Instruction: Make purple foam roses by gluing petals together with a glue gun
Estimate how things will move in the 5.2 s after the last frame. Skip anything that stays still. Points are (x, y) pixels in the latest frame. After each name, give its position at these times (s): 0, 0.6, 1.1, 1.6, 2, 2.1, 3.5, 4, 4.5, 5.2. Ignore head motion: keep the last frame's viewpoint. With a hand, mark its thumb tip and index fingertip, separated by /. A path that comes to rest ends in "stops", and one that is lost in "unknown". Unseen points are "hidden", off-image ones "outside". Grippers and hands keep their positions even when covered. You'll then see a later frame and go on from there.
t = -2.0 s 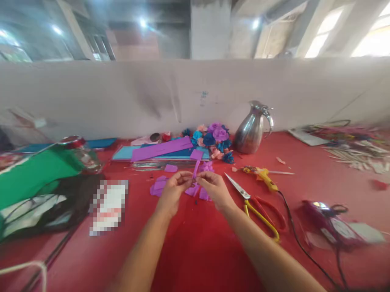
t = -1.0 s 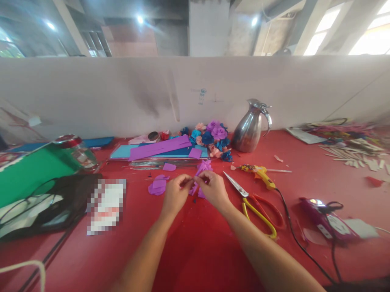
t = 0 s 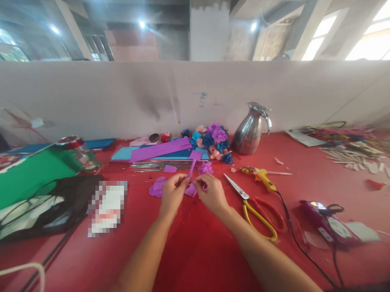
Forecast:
thin rolled purple foam rose core: (192, 168) (192, 167) (190, 166) (183, 162) (186, 166) (185, 166) (189, 169) stops
yellow hot glue gun: (261, 174) (261, 174) (261, 174) (260, 172) (260, 172) (259, 164) (216, 169) stops
left hand: (192, 177)/(191, 178) (193, 177)/(190, 175) (190, 176)/(187, 175) (184, 172)/(180, 171) (186, 176)/(183, 174) (187, 176)/(183, 175) (188, 178)/(187, 179) stops
right hand: (196, 182)/(194, 186) (198, 179)/(195, 182) (201, 178)/(199, 181) (258, 169)/(261, 166) (257, 175)/(261, 176) (256, 173)/(257, 172) (213, 178)/(214, 171) stops

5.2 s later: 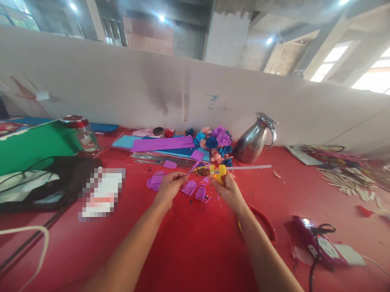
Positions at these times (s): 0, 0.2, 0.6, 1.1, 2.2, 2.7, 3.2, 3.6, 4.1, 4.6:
thin rolled purple foam rose core: (194, 167) (194, 168) (193, 168) (193, 167) (193, 168) (193, 170) (189, 175) (173, 153) (149, 150) (167, 155)
yellow hot glue gun: (218, 171) (218, 171) (219, 171) (218, 172) (218, 172) (223, 170) (264, 178) (261, 186) stops
small purple foam petal: (190, 188) (190, 188) (190, 188) (190, 188) (190, 188) (190, 188) (190, 188) (190, 188) (172, 190) (172, 190)
left hand: (191, 176)/(189, 178) (191, 177)/(189, 178) (190, 176)/(188, 178) (190, 176)/(188, 177) (190, 176)/(188, 178) (191, 178)/(189, 179) (190, 177)/(189, 176) (176, 167)/(173, 164) (158, 159)/(153, 161) (169, 167)/(166, 166)
right hand: (212, 178)/(213, 173) (212, 179)/(213, 173) (213, 178)/(214, 173) (212, 179)/(213, 173) (212, 178)/(212, 173) (218, 175)/(219, 171) (258, 180)/(263, 187) (230, 170)/(226, 171) (175, 194)/(173, 192) (175, 195)/(173, 198)

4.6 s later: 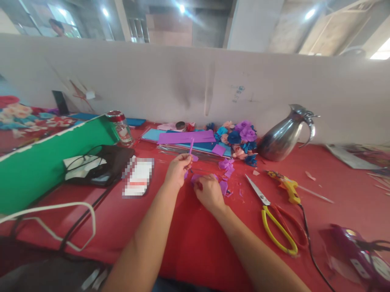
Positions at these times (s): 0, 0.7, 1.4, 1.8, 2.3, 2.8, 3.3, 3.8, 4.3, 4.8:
thin rolled purple foam rose core: (191, 147) (191, 150) (184, 158) (196, 166) (196, 164) (200, 166) (166, 156) (168, 157) stops
left hand: (193, 158)/(190, 157) (193, 162)/(190, 161) (189, 170)/(185, 170) (197, 177)/(194, 175) (197, 175)/(194, 174) (200, 175)/(197, 174) (174, 165)/(169, 165) stops
right hand: (198, 184)/(196, 187) (200, 184)/(197, 185) (213, 184)/(211, 181) (213, 183)/(211, 185) (223, 180)/(220, 180) (208, 188)/(205, 183) (211, 184)/(207, 183) (184, 175)/(183, 175) (182, 174)/(182, 172) (183, 170)/(180, 170)

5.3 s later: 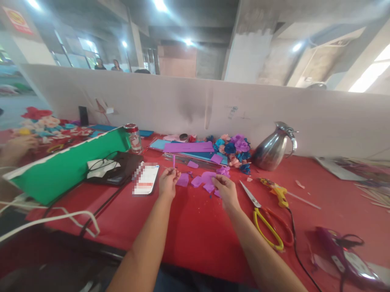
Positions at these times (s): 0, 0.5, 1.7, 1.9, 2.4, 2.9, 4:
thin rolled purple foam rose core: (174, 161) (180, 162) (192, 162) (205, 164) (198, 168) (200, 169) hidden
yellow hot glue gun: (278, 191) (278, 191) (278, 191) (278, 191) (278, 191) (279, 188) (245, 208)
rounded purple foam petal: (208, 178) hidden (213, 175) (213, 180) (210, 181) (209, 182) (209, 200)
left hand: (178, 169)/(174, 170) (182, 170)/(178, 171) (195, 171)/(192, 171) (213, 176)/(207, 173) (210, 178)/(206, 175) (208, 177)/(205, 176) (215, 195)/(205, 195)
right hand: (213, 178)/(211, 177) (199, 175)/(196, 175) (218, 175)/(218, 174) (219, 176)/(220, 179) (216, 178)/(216, 180) (276, 193)/(279, 194) (242, 218)/(241, 219)

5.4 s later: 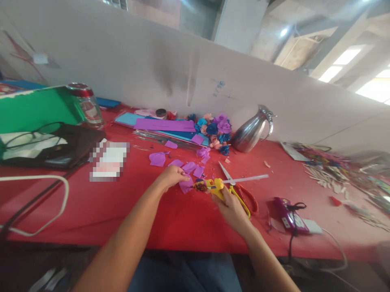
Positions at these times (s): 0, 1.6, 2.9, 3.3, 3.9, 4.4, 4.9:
thin rolled purple foam rose core: hidden (183, 168) (185, 149) (188, 151) stops
yellow hot glue gun: (215, 187) (256, 172) stops
rounded purple foam petal: (186, 185) (190, 166) (197, 151) (195, 151) (193, 152) stops
left hand: (191, 180)/(183, 180) (191, 173)/(188, 174) (187, 160)/(183, 158) (190, 163)/(187, 161) stops

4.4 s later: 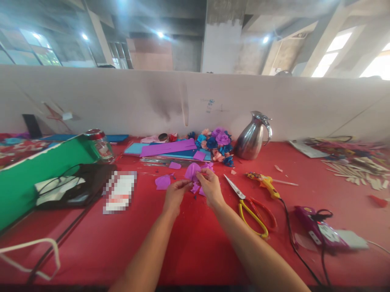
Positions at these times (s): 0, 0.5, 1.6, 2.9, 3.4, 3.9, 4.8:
right hand: (196, 172)/(197, 173) (196, 173)/(195, 173) (196, 179)/(192, 179) (193, 180)/(192, 182) (193, 181)/(188, 181) (211, 169)/(207, 165) (193, 178)/(192, 180)

